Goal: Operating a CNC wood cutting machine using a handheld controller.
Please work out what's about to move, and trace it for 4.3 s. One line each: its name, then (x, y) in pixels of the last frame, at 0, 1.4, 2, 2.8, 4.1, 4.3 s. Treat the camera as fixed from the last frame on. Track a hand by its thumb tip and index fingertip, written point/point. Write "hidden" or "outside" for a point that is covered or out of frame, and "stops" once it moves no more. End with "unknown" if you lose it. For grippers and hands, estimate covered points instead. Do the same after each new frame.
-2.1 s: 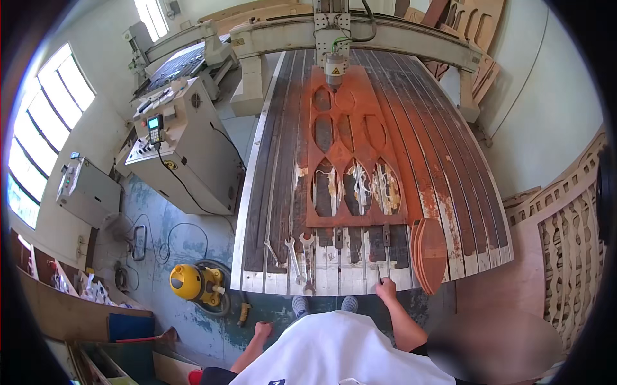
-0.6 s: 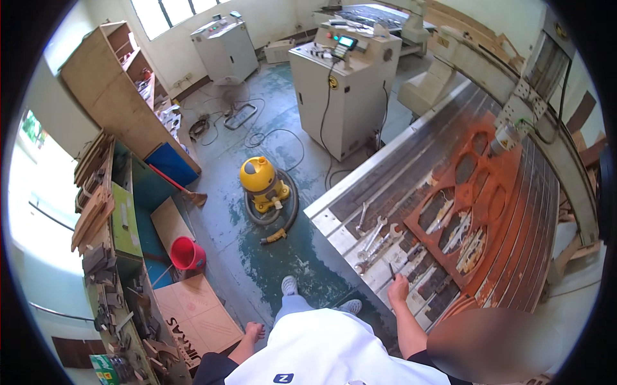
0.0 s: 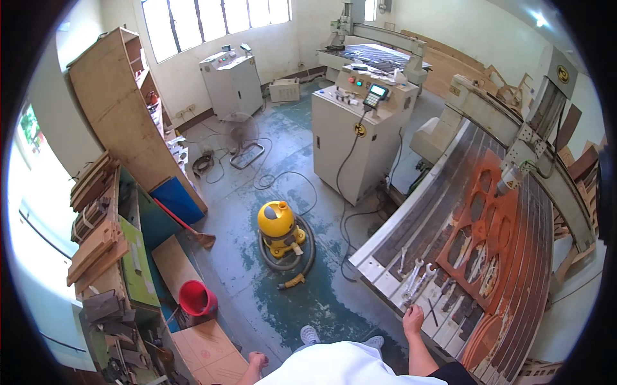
left hand: (264, 354)/(264, 353) (214, 287)/(214, 290) (189, 211)/(189, 211) (215, 161)/(215, 162) (253, 119)/(253, 119) (261, 106)/(261, 107)
right hand: (409, 309)/(412, 307) (292, 213)/(297, 212) (263, 210)/(265, 214) (279, 164)/(279, 167) (309, 109)/(310, 112) (316, 104)/(316, 106)

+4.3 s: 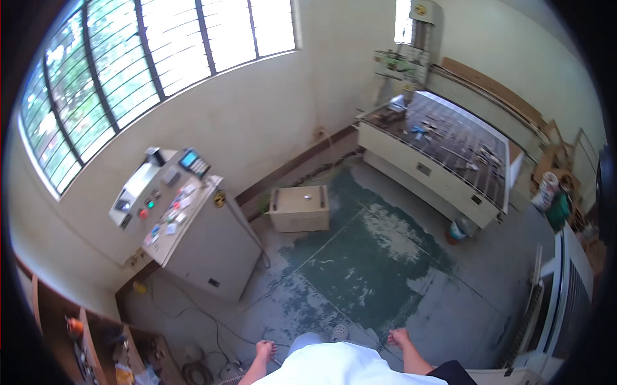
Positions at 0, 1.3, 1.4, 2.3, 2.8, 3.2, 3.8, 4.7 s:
left hand: (273, 344)/(273, 344) (299, 292)/(299, 293) (300, 294)/(299, 295) (326, 315)/(325, 315) (367, 343)/(366, 342) (390, 365)/(388, 364) (393, 370)/(391, 369) outside
right hand: (390, 331)/(388, 334) (353, 380)/(349, 381) (350, 383)/(346, 384) outside outside outside outside outside

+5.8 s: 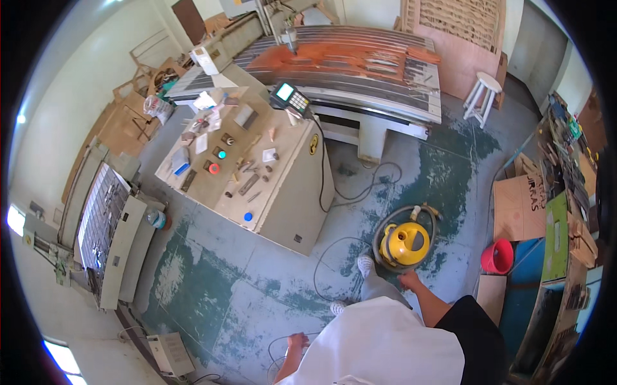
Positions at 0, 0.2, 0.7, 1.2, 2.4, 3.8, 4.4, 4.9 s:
left hand: (305, 330)/(306, 330) (299, 309)/(300, 310) (284, 238)/(286, 243) (279, 188)/(278, 188) (300, 121)/(271, 115) stops
right hand: (403, 281)/(405, 282) (397, 266)/(399, 270) (345, 172)/(348, 168) (306, 114)/(312, 101) (309, 127)/(301, 116) stops

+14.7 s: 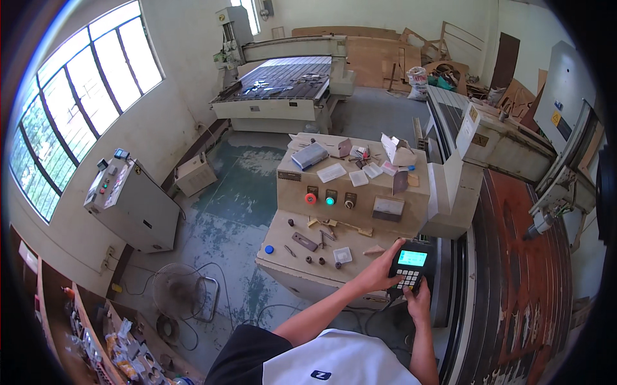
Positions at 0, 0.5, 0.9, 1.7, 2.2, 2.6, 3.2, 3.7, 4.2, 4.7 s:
black handheld CNC controller with keypad: (410, 267) (410, 265) (364, 256) hidden hidden hidden hidden hidden hidden hidden
left hand: (403, 277)/(402, 238) (329, 283)/(326, 268) (241, 260)/(240, 260) (201, 215)/(202, 213) (189, 220)/(189, 221) (190, 172)/(190, 173) (198, 156)/(197, 158) (204, 139)/(205, 141) (209, 131)/(209, 131) (226, 128)/(226, 129)
right hand: (405, 287)/(414, 274) (416, 283)/(431, 271) (305, 256)/(310, 248) (226, 173)/(229, 171) (216, 128)/(218, 127) (212, 112)/(213, 112) (227, 98)/(229, 98) (235, 92)/(236, 92) (234, 88)/(235, 89) (225, 106)/(225, 107)

